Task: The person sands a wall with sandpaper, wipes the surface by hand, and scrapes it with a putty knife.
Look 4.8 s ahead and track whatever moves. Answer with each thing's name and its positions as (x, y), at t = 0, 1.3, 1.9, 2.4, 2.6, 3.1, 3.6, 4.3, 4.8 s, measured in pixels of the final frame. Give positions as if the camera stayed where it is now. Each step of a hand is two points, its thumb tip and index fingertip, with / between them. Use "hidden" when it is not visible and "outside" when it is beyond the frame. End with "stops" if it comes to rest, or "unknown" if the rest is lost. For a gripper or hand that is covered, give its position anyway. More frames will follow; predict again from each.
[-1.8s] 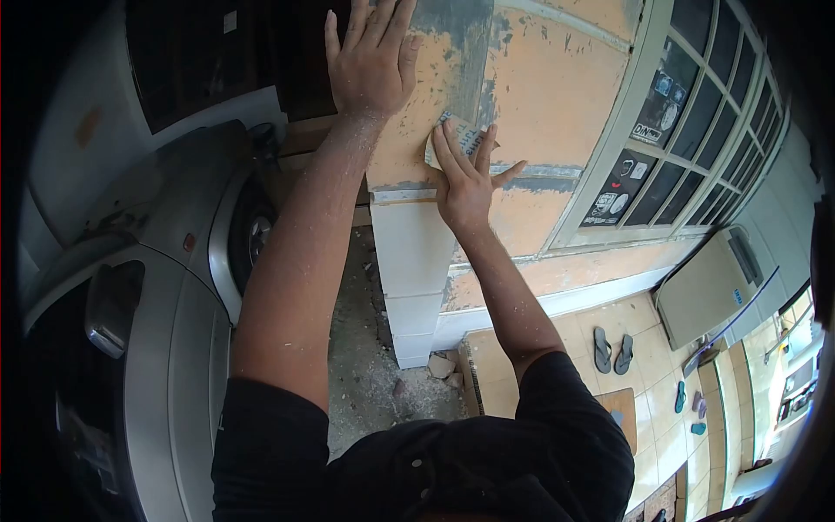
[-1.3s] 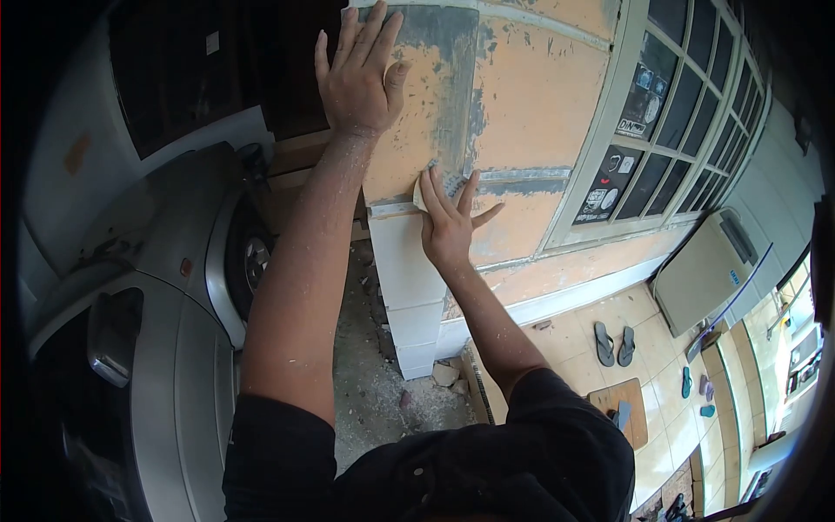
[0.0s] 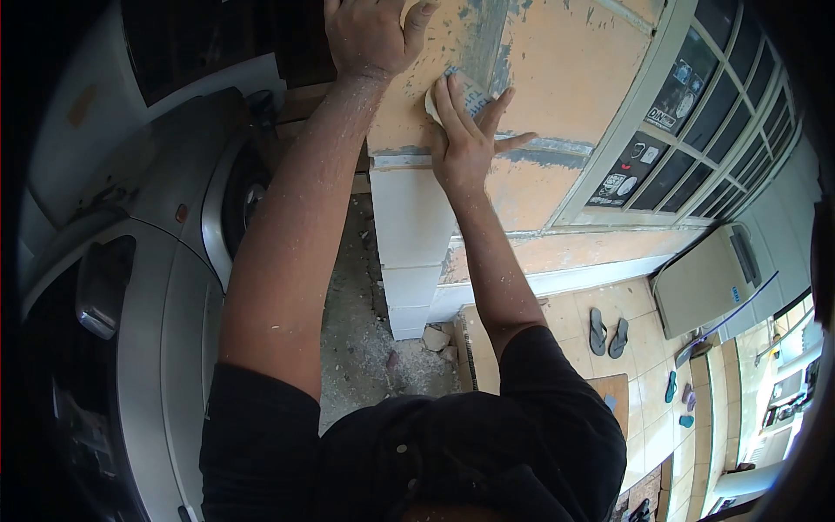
folded sandpaper sheet: (458, 104) (482, 19) (477, 73) (492, 14) (453, 166) (457, 120) (492, 103) (475, 26) outside
right hand: (449, 120)/(439, 81) (461, 42)/(459, 1) (468, 97)/(451, 58) (470, 40)/outside (442, 182)/(443, 148) (448, 143)/(440, 103) (471, 127)/(475, 89) (454, 53)/(455, 12) (456, 31)/outside

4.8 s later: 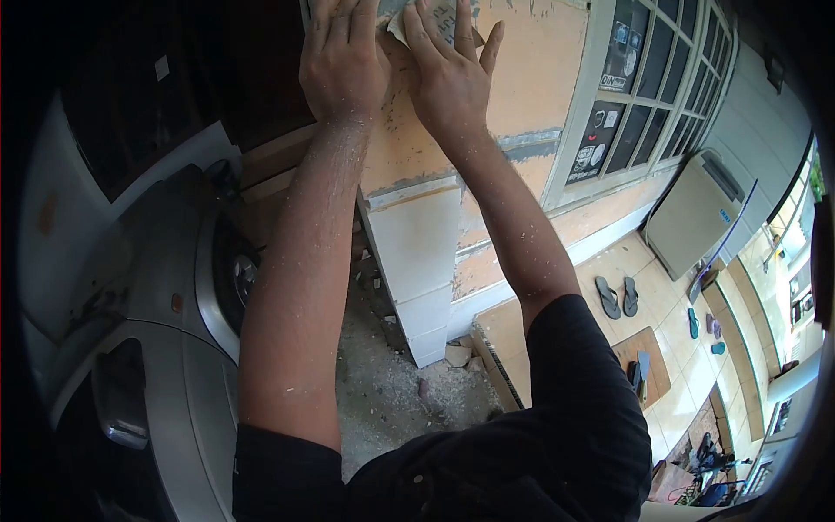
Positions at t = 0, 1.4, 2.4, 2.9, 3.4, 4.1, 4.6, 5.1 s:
folded sandpaper sheet: (434, 22) (458, 140) (467, 128) (456, 160) (457, 167) (466, 109) (454, 150) (437, 167)
left hand: (372, 21)/outside (366, 21)/outside (361, 22)/outside (364, 19)/outside (364, 18)/outside (363, 19)/outside (369, 19)/outside (375, 69)/(372, 31)
right hand: (425, 56)/(414, 13) (446, 160)/(442, 129) (449, 147)/(455, 114) (441, 177)/(440, 148) (444, 171)/(445, 142) (444, 135)/(443, 102) (447, 176)/(441, 140) (439, 186)/(425, 160)

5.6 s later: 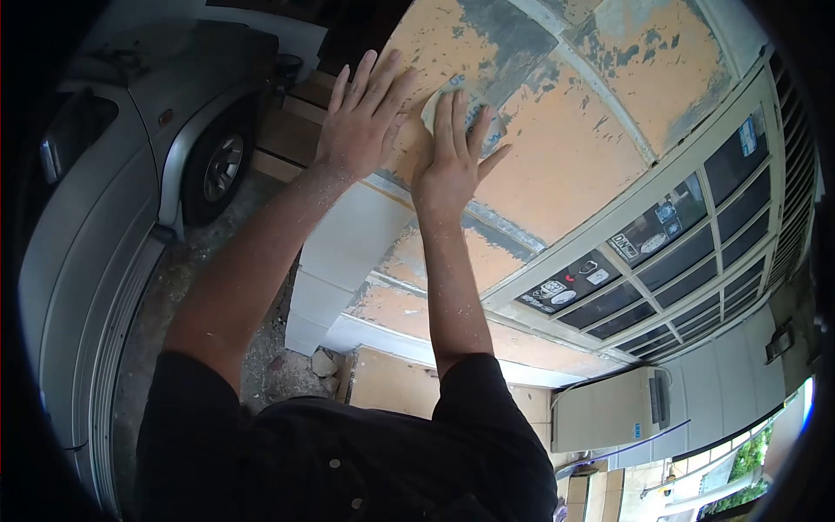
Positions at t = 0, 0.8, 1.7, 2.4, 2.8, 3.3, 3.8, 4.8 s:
folded sandpaper sheet: (454, 114) (423, 365) (381, 366) (392, 361) (399, 343) (452, 273) (398, 203) (396, 188)
left hand: (401, 115)/(410, 75) (539, 86)/(548, 43) (450, 163)/(477, 105) (429, 192)/(465, 124) (427, 194)/(460, 138) (370, 204)/(410, 202) (457, 154)/(479, 148) (458, 164)/(470, 152)
right hand: (444, 141)/(448, 95) (428, 367)/(423, 357) (386, 366)/(382, 360) (394, 361)/(389, 358) (401, 342)/(398, 348) (439, 289)/(455, 270) (372, 205)/(398, 187) (367, 177)/(401, 173)

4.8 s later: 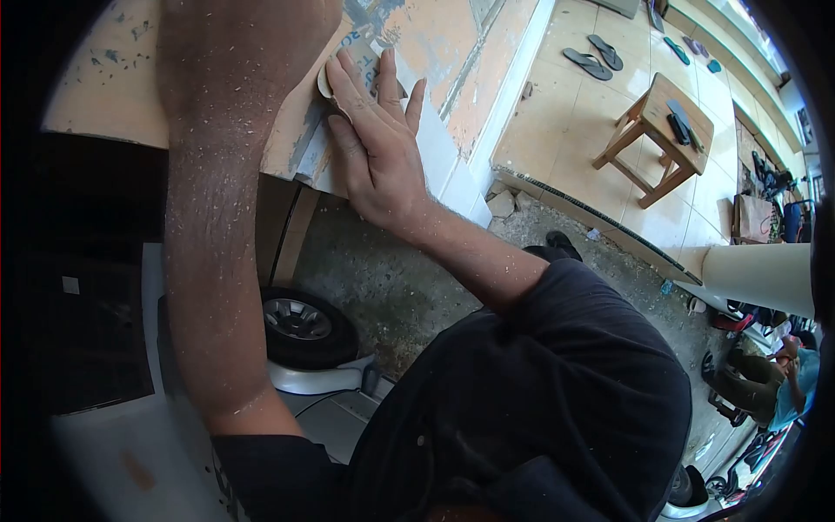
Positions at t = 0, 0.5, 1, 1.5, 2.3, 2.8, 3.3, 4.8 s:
folded sandpaper sheet: (355, 73) (351, 85) (365, 72) (355, 81) (365, 52) (368, 59) (368, 63) (357, 103)
right hand: (330, 125)/(327, 64) (336, 130)/(345, 55) (341, 113)/(361, 52) (326, 130)/(341, 66) (340, 93)/(360, 34) (356, 80)/(369, 22) (356, 82)/(367, 28) (344, 135)/(340, 78)

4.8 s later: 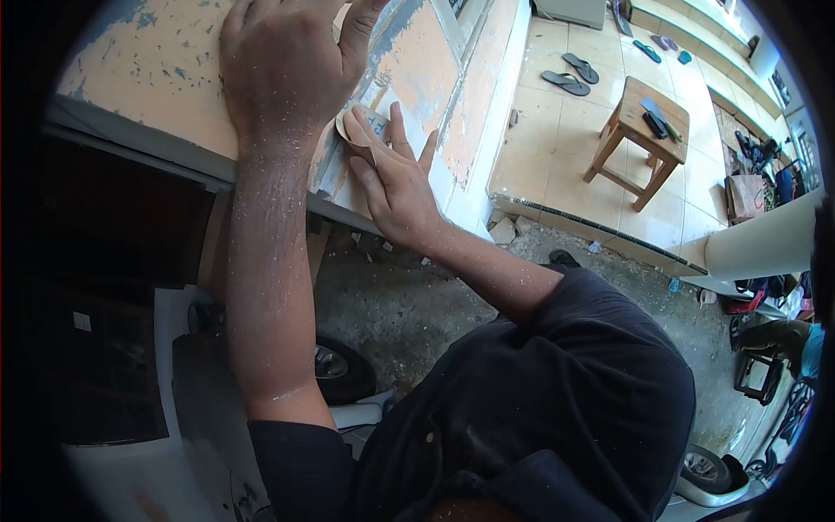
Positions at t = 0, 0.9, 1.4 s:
folded sandpaper sheet: (364, 132) (359, 113) (369, 111)
left hand: outside outside (327, 9)/(311, 11)
right hand: (356, 158)/(348, 112) (345, 138)/(349, 98) (367, 132)/(352, 90)

